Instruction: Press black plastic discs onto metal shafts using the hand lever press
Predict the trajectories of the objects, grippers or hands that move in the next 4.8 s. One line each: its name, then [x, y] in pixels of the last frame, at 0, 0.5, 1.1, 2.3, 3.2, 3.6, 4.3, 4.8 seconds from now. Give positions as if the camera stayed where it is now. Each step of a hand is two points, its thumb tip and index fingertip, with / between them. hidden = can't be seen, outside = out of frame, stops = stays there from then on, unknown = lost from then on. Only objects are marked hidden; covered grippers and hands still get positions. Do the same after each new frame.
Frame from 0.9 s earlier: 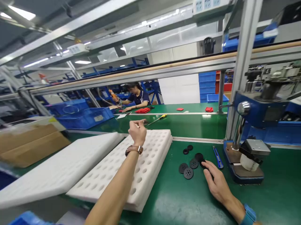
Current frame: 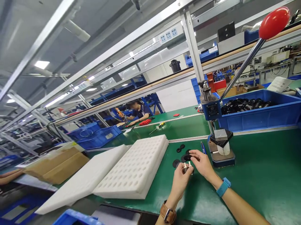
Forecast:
metal shaft with cylindrical body: [185, 167] [180, 170] [186, 172] [182, 171] [183, 178] [181, 179] stops
metal shaft with cylindrical body: [190, 166] [187, 167] hidden hidden hidden hidden [202, 165] hidden
large black plastic disc: [183, 159] [183, 159] [183, 159] [191, 164] [184, 172] [184, 174] [185, 176] [188, 175]
large black plastic disc: [188, 157] [189, 163] [195, 166] hidden hidden hidden [199, 160] hidden
left hand: [193, 165]/[189, 169] [188, 167]/[181, 170] [192, 171]/[187, 173] [188, 165]/[188, 168] [187, 176]/[181, 169] [185, 176]/[179, 169] [187, 178]/[183, 173] [187, 177]/[187, 175]
right hand: [192, 158]/[189, 153] [190, 162]/[185, 163] [189, 169]/[192, 166] [191, 164]/[188, 164] [185, 174]/[179, 175] [185, 173]/[183, 177] [199, 151]/[197, 147] [193, 156]/[189, 153]

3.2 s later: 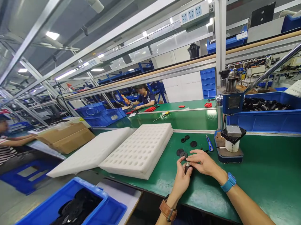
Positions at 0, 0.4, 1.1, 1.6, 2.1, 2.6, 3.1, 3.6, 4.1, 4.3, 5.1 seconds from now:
metal shaft with cylindrical body: [187, 167] [185, 168] [185, 171] [186, 170] [187, 171] [184, 171] [200, 180] [200, 182] stops
large black plastic disc: [187, 162] [184, 165] [184, 167] [184, 166] [182, 167] [184, 168] [203, 174] [203, 176] [203, 177] [203, 177] [204, 175]
small black plastic disc: [183, 140] [183, 140] [183, 140] [183, 140] [182, 141] [191, 148] [215, 162] [207, 176] [206, 180] [206, 180] [208, 177]
left hand: [191, 166]/[185, 159] [190, 166]/[183, 159] [191, 168]/[187, 164] [191, 168]/[191, 166] [190, 170]/[189, 171] [191, 169]/[191, 168] [210, 176]/[209, 175] [205, 185]/[208, 175] [206, 184]/[208, 174] [206, 185]/[207, 174] [208, 180]/[209, 174]
right hand: [190, 164]/[184, 164] [191, 163]/[189, 166] [207, 144]/[205, 140] [200, 148]/[196, 144] [182, 143]/[182, 142] [192, 153]/[187, 145] [213, 168]/[211, 156] [202, 183]/[205, 174] [201, 188]/[204, 177] [202, 188]/[204, 176] [204, 185]/[205, 174]

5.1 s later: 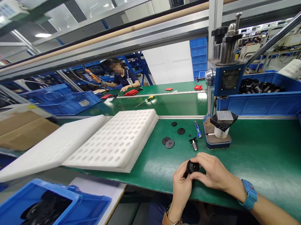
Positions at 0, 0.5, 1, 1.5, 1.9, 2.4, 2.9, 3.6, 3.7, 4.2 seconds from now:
metal shaft with cylindrical body: [186, 173] [193, 168] [193, 169] [188, 172] [186, 174] [185, 174] [186, 174] [190, 152] [197, 127] [217, 106]
large black plastic disc: [190, 167] [195, 165] [195, 165] [192, 168] [189, 172] [189, 172] [189, 171] [196, 147] [205, 128] hidden
small black plastic disc: [194, 167] [198, 163] [197, 164] [195, 168] [193, 173] [194, 172] [193, 172] [200, 145] [210, 127] hidden
left hand: [194, 169]/[196, 164] [193, 170]/[195, 168] [191, 171]/[195, 170] [196, 170]/[194, 169] [196, 174]/[192, 168] [195, 174]/[192, 169] [191, 176]/[191, 169] [198, 152]/[191, 149] [206, 126]/[200, 125] [230, 106]/[221, 108]
right hand: [190, 177]/[191, 166] [197, 170]/[197, 162] [195, 172]/[196, 165] [191, 177]/[192, 167] [188, 186]/[188, 170] [190, 183]/[189, 170] [190, 181]/[191, 171] [219, 149]/[214, 143] [230, 143]/[224, 137] [235, 136]/[228, 131]

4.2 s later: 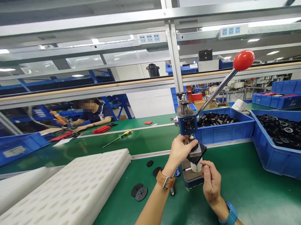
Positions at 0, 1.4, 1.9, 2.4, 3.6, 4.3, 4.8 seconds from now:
press lever with red knob: [221, 86] hidden hidden [223, 131] [220, 134] [221, 137] [219, 137]
left hand: [197, 141]/[191, 143] [196, 142]/[196, 145] stops

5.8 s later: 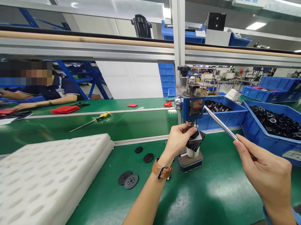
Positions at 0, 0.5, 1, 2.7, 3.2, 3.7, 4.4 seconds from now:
metal shaft with cylindrical body: hidden hidden [186, 140] outside [220, 158] hidden hidden
press lever with red knob: [224, 127] [223, 126] [248, 109] [243, 70] stops
left hand: [199, 127]/[198, 127] [200, 128]/[198, 126] [189, 138]/[189, 137] outside outside/[162, 214] outside [167, 222]/[169, 218]
right hand: [238, 146]/[238, 137] [237, 146]/[236, 138] outside/[289, 106] outside/[208, 214] [227, 160]/[216, 158] [203, 148]/[199, 141] [165, 174]/[167, 161]

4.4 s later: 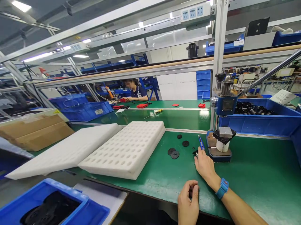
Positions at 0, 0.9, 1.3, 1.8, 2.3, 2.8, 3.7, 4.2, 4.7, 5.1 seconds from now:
metal shaft with cylindrical body: [197, 156] [178, 178] [179, 180] [179, 181] [180, 180] [177, 180] [177, 181] [176, 181] [178, 181] [179, 181]
large black plastic disc: [196, 153] [181, 170] [182, 174] [182, 174] [183, 174] [181, 172] [180, 174] [179, 173] [182, 174] [183, 174]
large black plastic disc: [186, 143] [186, 143] [186, 143] [186, 143] [186, 143] [187, 155] [188, 162] stops
small black plastic disc: [179, 136] [179, 136] [179, 136] [179, 136] [179, 136] [179, 136] [179, 136] [179, 138] [189, 169] [188, 171]
left hand: [197, 185]/[198, 186] [181, 176]/[181, 169] [183, 177]/[185, 172] [182, 176]/[184, 171] [183, 175]/[183, 175] [182, 175]/[182, 175] [182, 176]/[181, 173] [180, 176]/[181, 174] [182, 175]/[184, 170] [183, 177]/[184, 171]
right hand: [197, 156]/[198, 148] [182, 179]/[180, 158] [182, 180]/[177, 166] [186, 172]/[181, 162] [187, 151]/[187, 141] [187, 158]/[186, 156] [188, 156]/[184, 151] [178, 140]/[178, 140] [188, 175]/[185, 162] [186, 179]/[186, 167]

